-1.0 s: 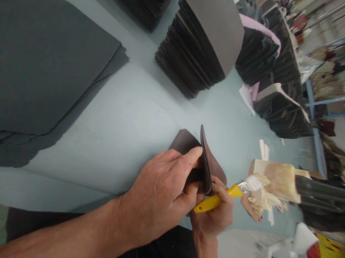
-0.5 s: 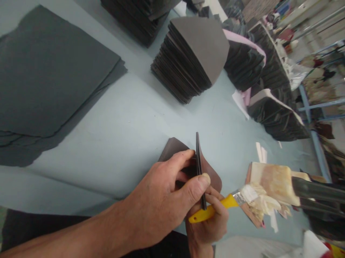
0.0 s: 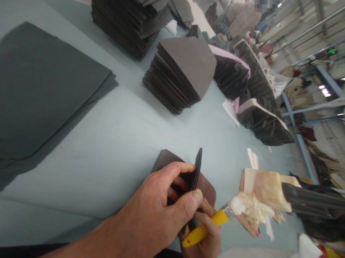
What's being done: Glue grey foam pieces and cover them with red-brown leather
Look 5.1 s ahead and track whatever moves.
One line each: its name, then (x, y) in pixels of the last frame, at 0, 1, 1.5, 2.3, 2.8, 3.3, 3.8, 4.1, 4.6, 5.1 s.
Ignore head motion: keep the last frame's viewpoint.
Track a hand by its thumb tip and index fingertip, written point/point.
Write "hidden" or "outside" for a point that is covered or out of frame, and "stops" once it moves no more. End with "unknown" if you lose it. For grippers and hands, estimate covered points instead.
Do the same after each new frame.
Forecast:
yellow-handled glue brush: (217, 219) (230, 179) (228, 179) (224, 180) (223, 181) (230, 185) (235, 193) (234, 193) (238, 192) (237, 193)
red-brown leather piece with grey backing: (205, 191) (204, 198) (216, 207) (217, 218) (217, 222) (220, 222) (219, 228) (214, 229) (209, 219) (207, 218)
grey foam piece: (195, 181) (203, 195) (207, 221) (207, 225) (208, 227) (209, 227) (208, 226) (207, 227) (200, 212) (200, 207)
left hand: (198, 193)/(196, 171) (206, 201)/(208, 190) (213, 209)/(210, 195) (214, 212)/(211, 196) (215, 211)/(209, 193) (214, 214)/(209, 199) (211, 210)/(204, 194) (213, 213)/(203, 189) (193, 188)/(196, 179) (208, 245)/(198, 189)
right hand: (180, 215)/(191, 217) (218, 173)/(215, 173) (227, 181)/(218, 179) (230, 184)/(216, 179) (231, 182)/(216, 179) (234, 194)/(219, 181) (222, 191)/(224, 185) (221, 187)/(223, 184) (213, 183)/(225, 183) (212, 184)/(222, 181)

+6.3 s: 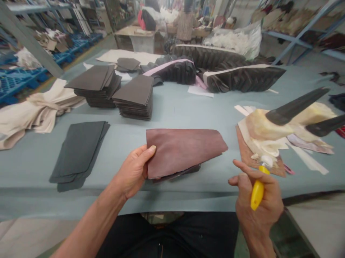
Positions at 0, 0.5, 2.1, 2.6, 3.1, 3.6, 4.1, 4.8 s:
yellow-handled glue brush: (261, 181) (230, 176) (217, 166) (217, 166) (218, 166) (218, 166) (220, 170) (220, 175)
red-brown leather piece with grey backing: (183, 150) (170, 137) (134, 72) (138, 87) (138, 90) stops
grey foam piece: (181, 173) (167, 159) (182, 170) (182, 170) (182, 171) (182, 171) (182, 171) (186, 172)
left hand: (164, 148)/(164, 152) (143, 145)/(147, 143) (116, 59)/(122, 69) (129, 100)/(135, 99) (129, 105)/(136, 100) (159, 189)/(155, 187) (177, 190)/(173, 194) (169, 189)/(167, 194)
right hand: (241, 174)/(245, 174) (211, 173)/(216, 174) (201, 165)/(206, 166) unknown

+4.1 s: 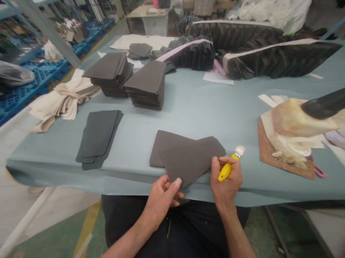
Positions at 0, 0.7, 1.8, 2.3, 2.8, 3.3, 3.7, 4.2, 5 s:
yellow-handled glue brush: (232, 163) (232, 168) (225, 155) (225, 155) (231, 155) (222, 154) (206, 128) (191, 133) (189, 136)
grey foam piece: (191, 161) (194, 163) (180, 149) (181, 151) (180, 150) (182, 150) (178, 150) stops
left hand: (185, 178)/(181, 181) (177, 176)/(175, 181) (160, 152)/(147, 160) (161, 153)/(147, 160) (160, 165)/(148, 158) (157, 169)/(149, 159) (157, 169)/(149, 159) (157, 168)/(150, 160) (155, 168)/(148, 161)
right hand: (214, 158)/(219, 161) (216, 162)/(222, 165) (207, 154)/(215, 154) (207, 154)/(214, 154) (208, 156)/(218, 155) (200, 163)/(210, 158) (190, 139)/(196, 133) (179, 142)/(183, 136) (176, 144)/(180, 139)

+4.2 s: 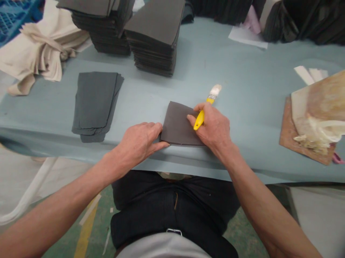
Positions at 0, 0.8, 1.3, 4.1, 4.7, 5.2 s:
yellow-handled glue brush: (207, 108) (203, 112) (201, 112) hidden (210, 144) (218, 149)
left hand: (165, 145)/(156, 136) (162, 145)/(154, 137) (171, 125)/(176, 121) stops
right hand: (190, 118)/(196, 111) (187, 120)/(192, 115) (188, 118)/(191, 116) unknown

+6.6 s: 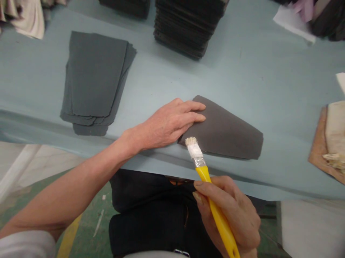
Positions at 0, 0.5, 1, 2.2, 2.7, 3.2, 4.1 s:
yellow-handled glue brush: (211, 193) (212, 195) (210, 193) (232, 199) (251, 205) (238, 197) (256, 199)
left hand: (192, 124)/(205, 124) (192, 123)/(204, 124) (192, 123)/(204, 123) (192, 122)/(205, 121) (191, 121)/(205, 120) (191, 122)/(207, 120) (190, 123)/(211, 120)
right hand: (199, 186)/(193, 186) (200, 182)/(193, 182) (198, 180)/(195, 179) (221, 186)/(217, 184) (235, 188)/(232, 187) (228, 186)/(227, 186) (242, 187)/(244, 186)

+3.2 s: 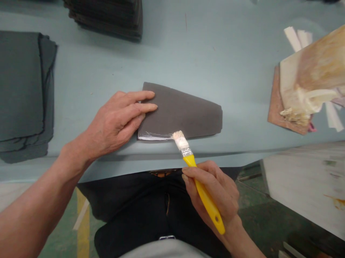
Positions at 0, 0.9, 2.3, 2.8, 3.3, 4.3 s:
yellow-handled glue brush: (197, 179) (214, 176) (256, 165) (232, 180) (176, 190) (189, 194)
right hand: (189, 171)/(186, 172) (203, 168)/(201, 168) (240, 159)/(243, 158) (215, 172)/(213, 173) (167, 177)/(159, 182) (177, 178)/(172, 178)

